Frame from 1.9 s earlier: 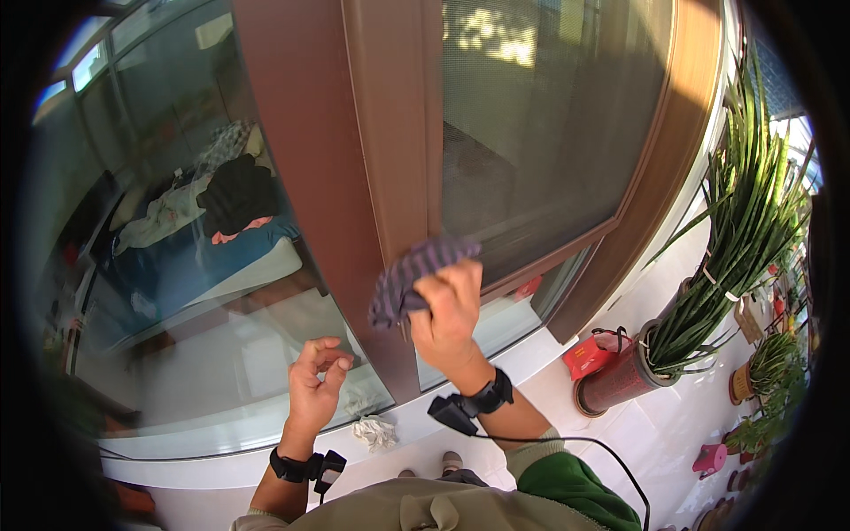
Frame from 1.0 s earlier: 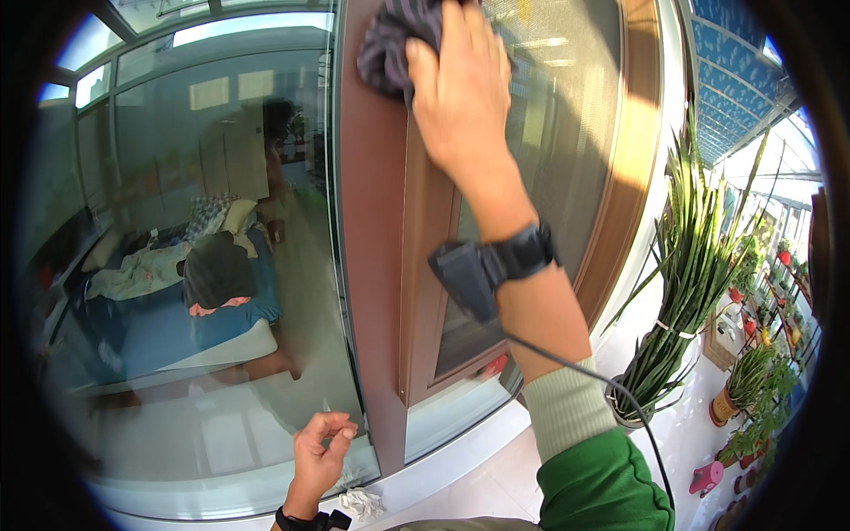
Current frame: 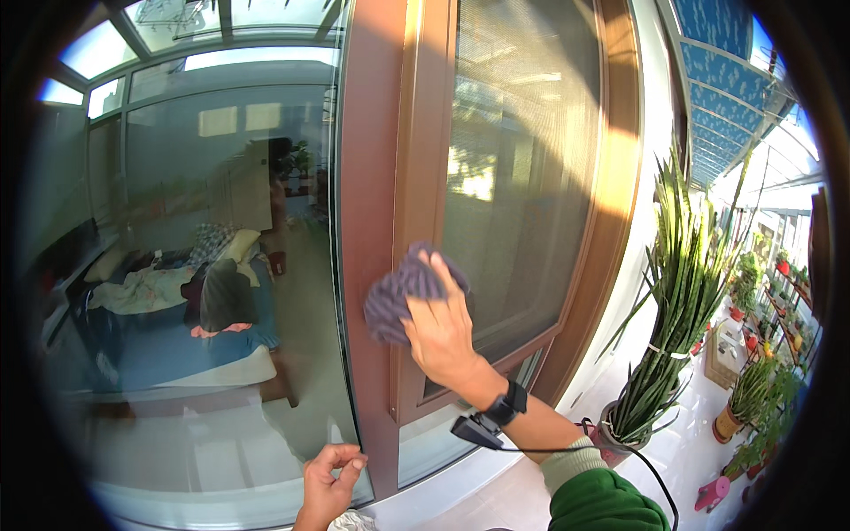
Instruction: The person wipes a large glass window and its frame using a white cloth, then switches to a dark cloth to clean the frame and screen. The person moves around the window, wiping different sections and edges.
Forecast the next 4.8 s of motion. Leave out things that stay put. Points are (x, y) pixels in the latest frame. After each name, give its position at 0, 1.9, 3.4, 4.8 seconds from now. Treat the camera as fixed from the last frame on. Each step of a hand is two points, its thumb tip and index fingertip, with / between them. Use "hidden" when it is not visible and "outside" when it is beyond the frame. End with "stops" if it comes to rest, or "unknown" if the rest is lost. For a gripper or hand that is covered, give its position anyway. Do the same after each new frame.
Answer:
dark purple striped cloth: (409, 292) (360, 235) outside outside
left hand: (360, 462)/(356, 454) (369, 245)/(393, 208) outside outside
right hand: (403, 315)/(406, 284) (507, 451)/(503, 447) (493, 379)/(490, 390) (491, 384)/(486, 389)

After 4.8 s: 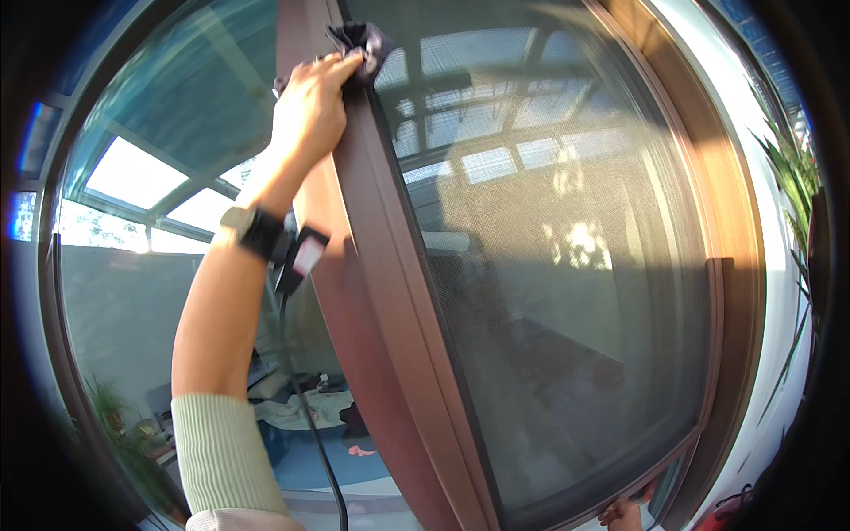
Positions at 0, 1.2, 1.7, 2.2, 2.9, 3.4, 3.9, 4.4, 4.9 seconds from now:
dark purple striped cloth: (348, 56) (454, 435) outside (412, 500) outside outside outside (590, 505) (597, 504)
left hand: (328, 84)/(351, 55) (433, 455)/(455, 436) outside (426, 523)/(422, 516) outside outside outside (589, 524)/(591, 516) (588, 529)/(597, 514)
right hand: (612, 510)/(605, 516) outside unknown

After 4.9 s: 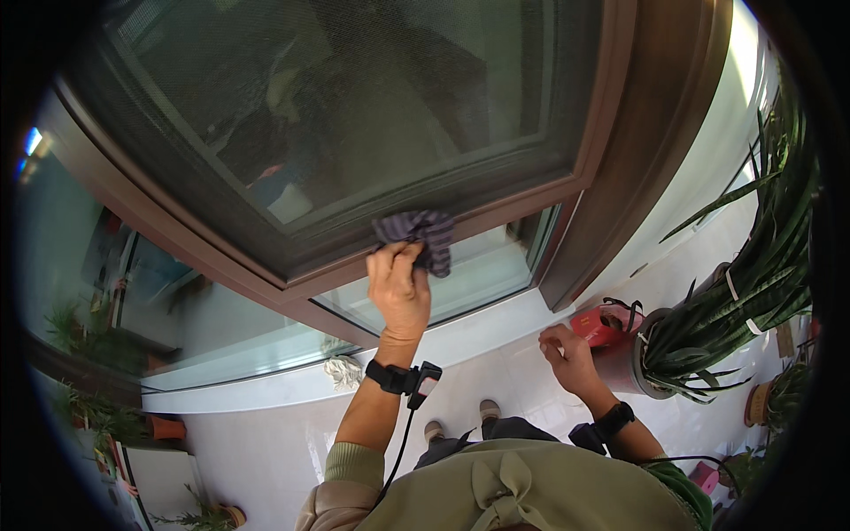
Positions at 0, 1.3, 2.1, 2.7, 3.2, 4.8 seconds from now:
dark purple striped cloth: (417, 238) (447, 234) (524, 196) (592, 153) (575, 191) hidden
left hand: (410, 274)/(414, 254) (249, 278)/(241, 281) (247, 281)/(238, 283) (246, 283)/(240, 286) (245, 285)/(238, 287) (260, 286)/(254, 289)
right hand: (543, 348)/(546, 337) (445, 246)/(461, 222) (523, 207)/(552, 195) (601, 158)/(624, 148) (581, 199)/(588, 187) unknown

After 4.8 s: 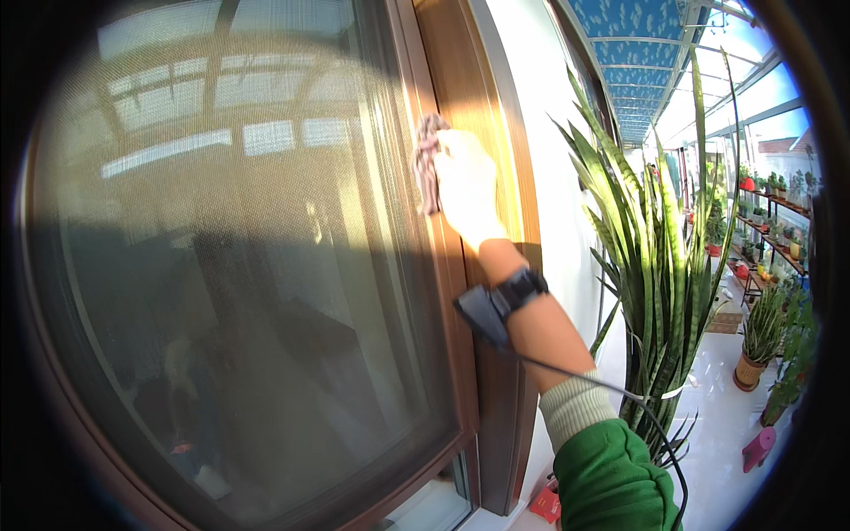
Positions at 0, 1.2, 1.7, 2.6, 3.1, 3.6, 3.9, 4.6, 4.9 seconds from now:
dark purple striped cloth: (430, 162) (433, 94) outside (491, 110) (528, 210) (500, 125) (525, 200) (488, 129) (485, 223)
right hand: (442, 157)/(438, 136) (440, 87)/(429, 69) outside (507, 102)/(492, 82) (515, 250)/(522, 212) (492, 140)/(507, 103) (507, 236)/(518, 208) (506, 179)/(487, 156) (490, 271)/(474, 253)

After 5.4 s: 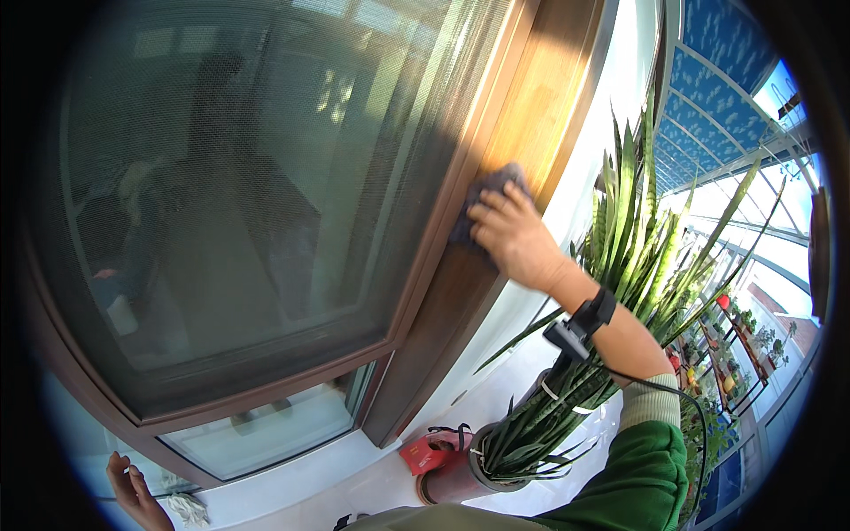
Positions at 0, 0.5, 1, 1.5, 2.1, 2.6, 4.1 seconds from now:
dark purple striped cloth: (491, 203) (518, 158) outside (572, 9) outside outside (501, 267)
left hand: (136, 467)/(126, 456) (258, 464)/(255, 453) (339, 435)/(335, 427) (377, 390)/(374, 377) (381, 410)/(383, 393) (360, 427)/(363, 412) (363, 503)/(353, 483)
right hand: (494, 242)/(484, 231) (511, 187)/(500, 171) (567, 15)/(559, 5) (562, 23)/(554, 12) outside outside (469, 278)/(482, 258)

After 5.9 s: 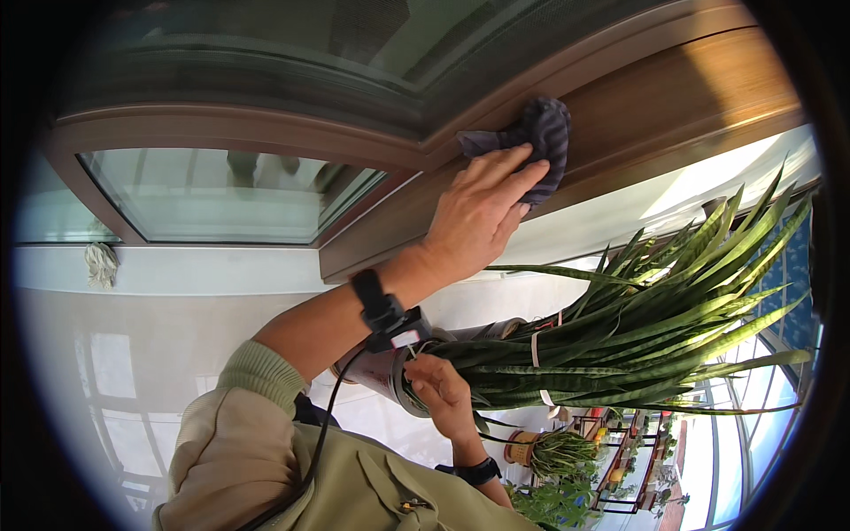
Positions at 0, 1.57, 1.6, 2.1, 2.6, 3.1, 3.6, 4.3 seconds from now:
dark purple striped cloth: (529, 146) (444, 164) (449, 149) (463, 127) (527, 97) (311, 161) (475, 147) (376, 205)
left hand: (516, 211)/(532, 169) (437, 185)/(447, 164) (439, 180)/(450, 159) (448, 157)/(470, 137) (503, 130)/(525, 111) (328, 174)/(326, 156) (491, 197)/(479, 165) (394, 225)/(386, 205)
right hand: (413, 380)/(416, 357) (444, 413)/(443, 394) (444, 413)/(444, 394) (441, 420)/(435, 399) (434, 422)/(429, 402) (437, 422)/(432, 402) (444, 424)/(438, 404) (434, 444)/(427, 427)

